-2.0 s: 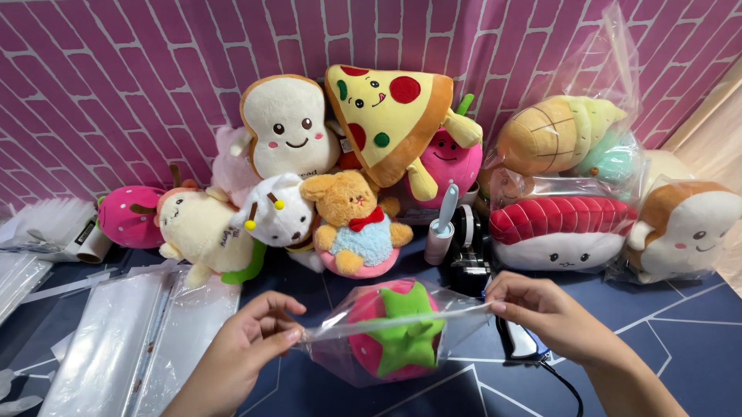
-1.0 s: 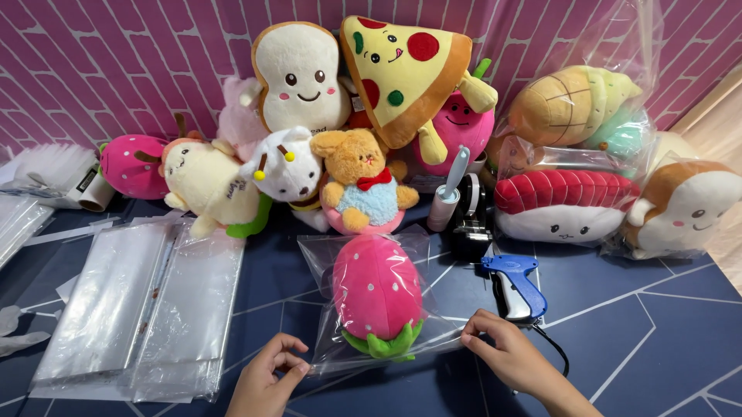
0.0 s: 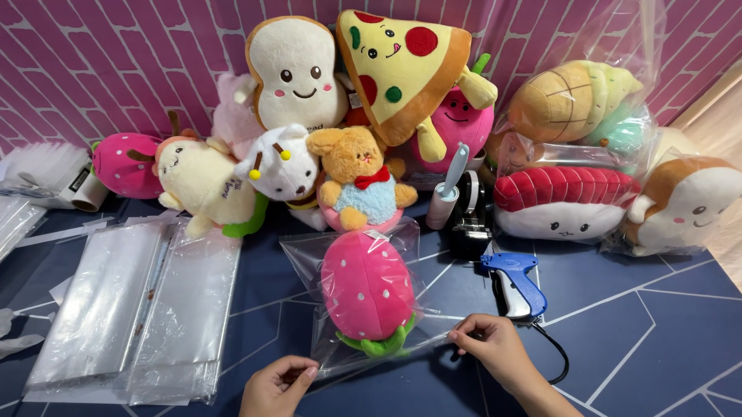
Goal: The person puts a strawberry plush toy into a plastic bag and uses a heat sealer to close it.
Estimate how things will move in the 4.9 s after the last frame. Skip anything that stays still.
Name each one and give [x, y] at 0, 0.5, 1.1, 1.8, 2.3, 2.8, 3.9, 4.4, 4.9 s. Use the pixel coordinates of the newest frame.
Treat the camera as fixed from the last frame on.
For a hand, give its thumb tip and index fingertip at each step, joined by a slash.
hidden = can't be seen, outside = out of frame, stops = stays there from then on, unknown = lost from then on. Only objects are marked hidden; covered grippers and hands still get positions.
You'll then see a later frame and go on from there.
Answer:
pink strawberry plush in clear plastic bag: [369, 292] [365, 290] [367, 294] [366, 293] [380, 291] [394, 289] stops
left hand: [314, 369]/[318, 367] [302, 358]/[294, 353] [298, 383]/[307, 381] [359, 373]/[354, 367] [374, 359]/[365, 359] [379, 360]/[373, 359] [380, 363]/[374, 365] [362, 369]/[354, 363] [327, 357]/[329, 358]
right hand: [450, 332]/[455, 343] [448, 335]/[455, 347] [455, 346]/[460, 352] [455, 343]/[458, 352] [475, 343]/[478, 355] [485, 355]/[485, 360] [447, 369]/[455, 372] [469, 352]/[472, 362] [461, 367]/[468, 371]

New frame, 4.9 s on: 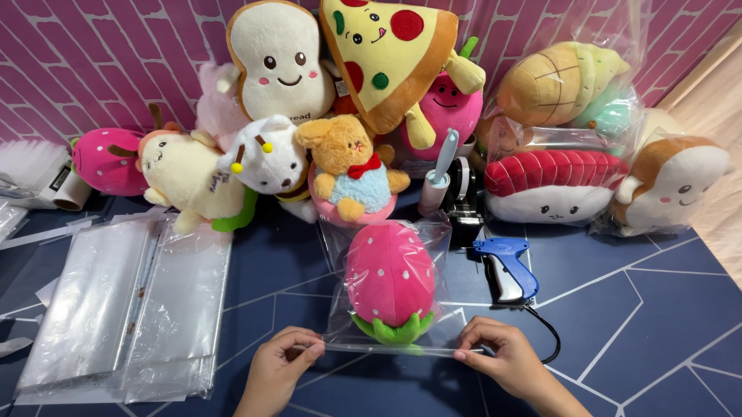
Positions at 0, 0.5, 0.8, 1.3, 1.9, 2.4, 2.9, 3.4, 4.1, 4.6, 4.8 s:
pink strawberry plush in clear plastic bag: [390, 281] [382, 281] [378, 281] [376, 282] stops
left hand: [322, 348]/[324, 349] [307, 352]/[316, 351] [308, 355]/[308, 362] [309, 357]/[300, 367] [312, 360]/[308, 345] [311, 360]/[308, 353] stops
right hand: [455, 353]/[462, 357] [457, 339]/[459, 350] [456, 335]/[460, 343] [453, 336]/[462, 344] [462, 335]/[467, 329] [489, 324]/[490, 321] [500, 246]/[500, 254] [498, 229]/[498, 237] [472, 205]/[476, 214] [475, 226]/[478, 234] [473, 229]/[474, 237]

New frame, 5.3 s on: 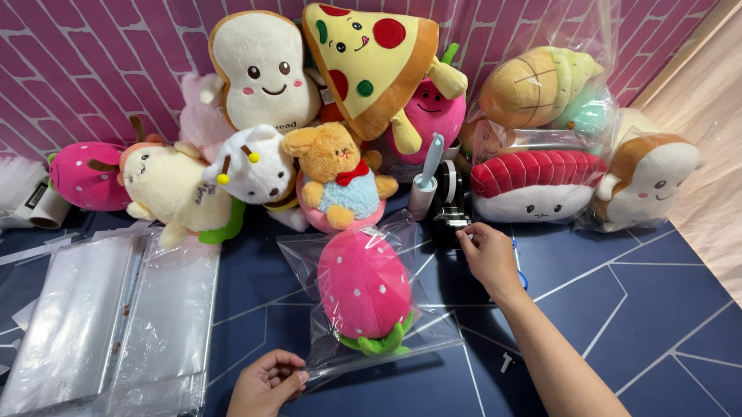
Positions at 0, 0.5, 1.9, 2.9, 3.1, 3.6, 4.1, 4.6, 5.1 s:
right hand: [459, 233]/[461, 241] [459, 233]/[462, 240] [456, 240]/[455, 248] [444, 345]/[444, 354] [443, 344]/[442, 352] [438, 343]/[437, 336] [436, 331]/[435, 326] [435, 330]/[440, 312] [446, 312]/[443, 309]

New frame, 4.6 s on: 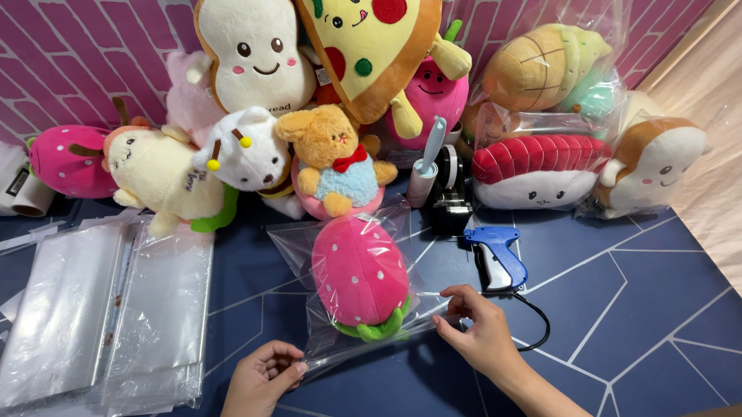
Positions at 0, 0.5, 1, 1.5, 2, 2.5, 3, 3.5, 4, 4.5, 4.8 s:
right hand: [435, 318]/[440, 300] [446, 301]/[443, 297] [443, 303]/[438, 289] [468, 201]/[464, 208] [460, 196]/[463, 207] [463, 212]/[464, 218] [461, 217]/[466, 226] [460, 217]/[460, 226] [457, 226]/[458, 234] [436, 308]/[427, 312] [400, 352]/[393, 357]

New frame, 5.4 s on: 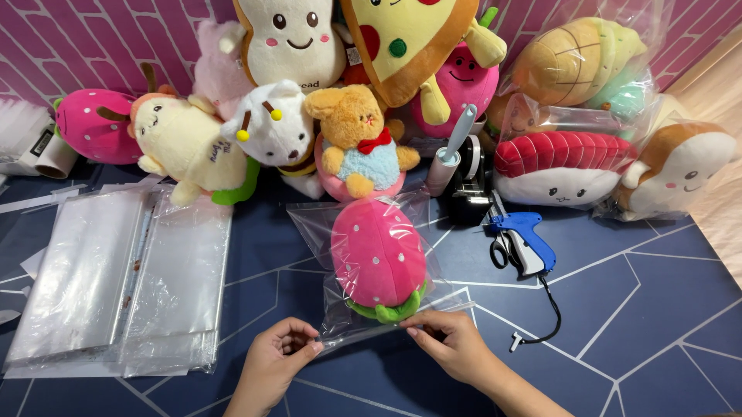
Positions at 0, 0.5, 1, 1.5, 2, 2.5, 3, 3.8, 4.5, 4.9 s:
right hand: [409, 331]/[401, 329] [403, 325]/[404, 323] [401, 324]/[412, 311] [399, 320]/[417, 311] [495, 219]/[498, 227] [480, 186]/[479, 198] [481, 187]/[481, 197] [479, 206]/[478, 213] [477, 217]/[476, 224] [492, 235]/[484, 241]

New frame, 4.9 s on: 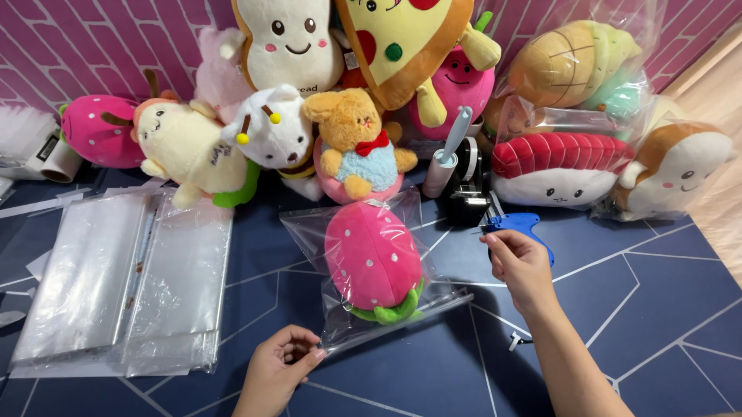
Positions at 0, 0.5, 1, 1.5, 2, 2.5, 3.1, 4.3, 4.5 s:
left hand: [325, 351]/[320, 347] [323, 354]/[319, 349] [324, 357]/[320, 355] [325, 357]/[320, 355] [325, 358]/[320, 356] [324, 360]/[320, 357] [324, 361]/[319, 358] [336, 296]/[326, 240] [333, 262]/[332, 241]
right hand: [489, 236]/[482, 243] [367, 355]/[368, 358] [358, 351]/[356, 348] [357, 344]/[353, 336] [358, 346]/[356, 334] [356, 351]/[352, 347] [360, 350]/[352, 345] [413, 290]/[402, 246] [415, 264]/[410, 239]

